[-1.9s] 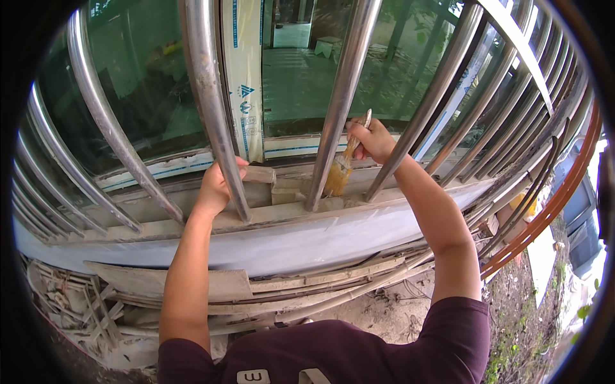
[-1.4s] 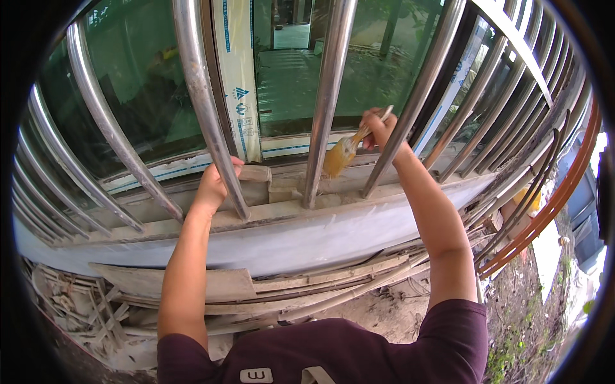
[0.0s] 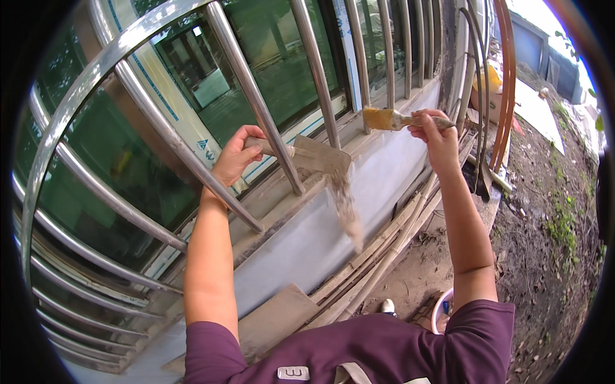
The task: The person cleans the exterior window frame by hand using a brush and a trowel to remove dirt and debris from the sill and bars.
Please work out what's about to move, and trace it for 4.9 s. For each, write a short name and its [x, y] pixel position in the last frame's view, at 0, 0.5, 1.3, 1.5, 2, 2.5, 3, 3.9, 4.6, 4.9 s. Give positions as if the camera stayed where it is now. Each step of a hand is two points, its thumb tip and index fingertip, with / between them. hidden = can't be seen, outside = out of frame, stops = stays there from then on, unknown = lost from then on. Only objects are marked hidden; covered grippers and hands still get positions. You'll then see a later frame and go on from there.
paintbrush with yellow bristles: [402, 120] [352, 175] [334, 156] [333, 161] [355, 163] [357, 108] [326, 120] [275, 158] [371, 125] [392, 138]
flat metal trowel: [298, 153] [313, 155] [269, 145] [254, 155] [238, 182] [237, 200] [242, 209] [242, 217] [259, 202] [255, 180]
left hand: [260, 146]/[262, 134] [276, 149]/[278, 137] [227, 145]/[226, 139] [216, 163]/[217, 159] [211, 199]/[209, 194] [210, 222]/[209, 215] [208, 229]/[209, 223] [202, 233]/[203, 228] [243, 215]/[235, 215] [243, 206]/[229, 194]
right hand: [424, 115]/[418, 113] [377, 192]/[372, 188] [344, 147]/[345, 148] [339, 153]/[342, 153] [361, 146]/[360, 149] [346, 109]/[351, 107] [314, 113]/[322, 112] [265, 128]/[270, 133] [379, 106]/[380, 116] [408, 118]/[405, 127]

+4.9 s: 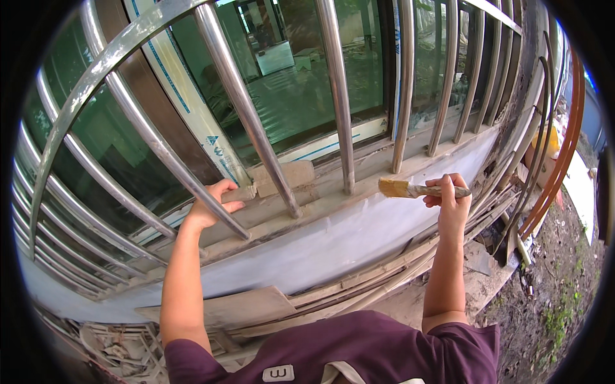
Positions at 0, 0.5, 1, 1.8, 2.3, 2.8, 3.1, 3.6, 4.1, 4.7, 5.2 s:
paintbrush with yellow bristles: [417, 190] [415, 208] [402, 218] [394, 220] [413, 217] [424, 211] [413, 206] [410, 208] [414, 210] [413, 213] [397, 218]
flat metal trowel: [261, 184] [258, 189] [255, 196] [253, 200] [243, 204] [226, 195] [225, 204] [223, 210] [225, 218] [234, 219] [232, 216]
left hand: [241, 207]/[232, 191] [242, 218]/[232, 203] [239, 225]/[238, 206] [233, 231]/[238, 210] [228, 236]/[224, 219] [217, 229]/[209, 214] [214, 236]/[203, 222] [217, 247]/[207, 232] [223, 255]/[212, 237] [232, 248]/[222, 234] [232, 248]/[221, 236]
right hand: [443, 174]/[436, 182] [441, 193]/[434, 202] [427, 205]/[421, 212] [423, 209]/[415, 216] [444, 209]/[436, 215] [457, 202]/[447, 208] [446, 195]/[437, 202] [443, 197]/[434, 204] [446, 199]/[438, 204] [445, 203]/[436, 208] [431, 205]/[422, 212]

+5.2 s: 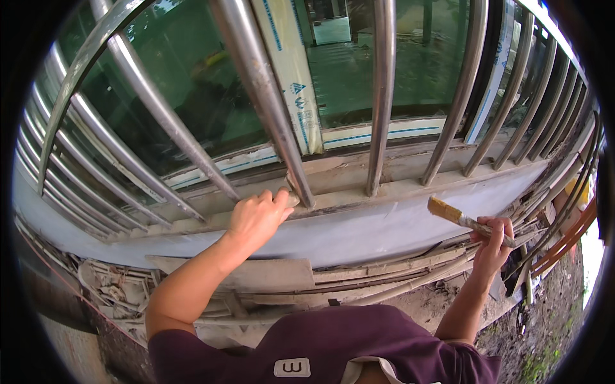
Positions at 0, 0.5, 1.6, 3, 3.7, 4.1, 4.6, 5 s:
paintbrush with yellow bristles: [465, 221] [453, 219] [463, 221] [452, 217] [457, 225] [429, 212] [299, 259] [285, 273]
flat metal trowel: [296, 177] [304, 177] [274, 188] [298, 176] [279, 171] [277, 189] [286, 221] [275, 232]
left hand: [287, 211]/[278, 196] [296, 212]/[285, 200] [267, 223]/[255, 209] [285, 214]/[274, 198] [272, 205]/[261, 189] [268, 225]/[266, 224] [304, 270]/[288, 260] [285, 276]/[275, 266]
right hand: [498, 218]/[488, 222] [490, 217]/[480, 221] [497, 220]/[487, 223] [487, 215]/[476, 221] [488, 223]/[479, 228] [412, 190]/[414, 194] [287, 266]/[293, 255] [339, 169]/[334, 165]

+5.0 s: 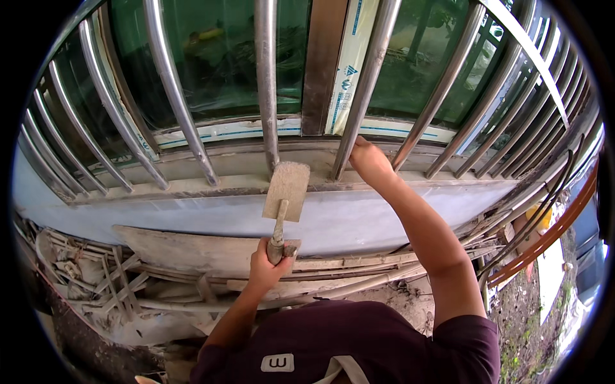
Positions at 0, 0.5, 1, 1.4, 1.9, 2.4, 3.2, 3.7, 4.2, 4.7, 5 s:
paintbrush with yellow bristles: [289, 252] [284, 256] [289, 258] [290, 257] [285, 257] [294, 253] [306, 257] [302, 257] [307, 257] [316, 255] [312, 254]
flat metal trowel: [283, 207] [276, 213] [283, 213] [287, 212] [285, 211] [287, 210] [292, 212] [289, 212] [294, 212] [305, 208] [300, 209]
left hand: [290, 255]/[279, 244] [281, 261]/[271, 249] [281, 262]/[275, 251] [285, 261]/[277, 248] [281, 258]/[276, 248] [292, 256]/[286, 247] [306, 260]/[298, 251] [301, 260]/[294, 251] [305, 259]/[298, 250] stops
right hand: [354, 156]/[351, 151] [341, 153]/[338, 149] [346, 156]/[347, 150] [358, 150]/[359, 144] [373, 155]/[370, 152] [414, 166]/[412, 167] [367, 156]/[362, 150] [367, 153]/[366, 146] [371, 155]/[367, 151] [406, 161]/[405, 159] [408, 157]/[406, 156]

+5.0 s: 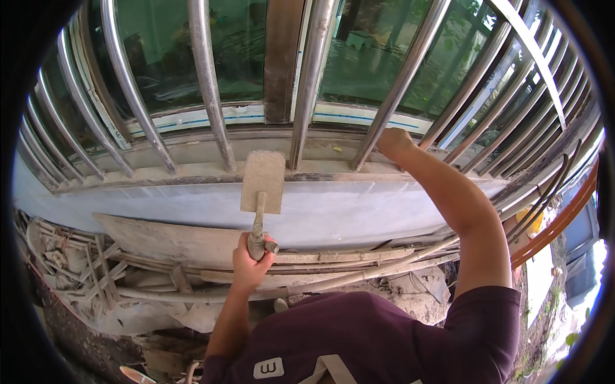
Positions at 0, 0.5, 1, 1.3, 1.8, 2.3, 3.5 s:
paintbrush with yellow bristles: [272, 248] [278, 246] [277, 248] [274, 248] [272, 246] [294, 249] [296, 244]
flat metal trowel: [261, 200] [272, 198] [271, 199] [268, 200] [268, 198] [287, 203] [292, 199]
left hand: [269, 251]/[262, 241] [275, 249]/[269, 239] [274, 249]/[268, 240] [271, 251]/[266, 240] [271, 248]/[265, 237] [293, 249]/[287, 241] [293, 245]/[287, 236]
right hand: [386, 149]/[384, 147] [367, 148]/[365, 145] [378, 148]/[376, 146] [399, 156]/[399, 152] [428, 169]/[423, 167] [391, 149]/[387, 148] [430, 152]/[427, 148]

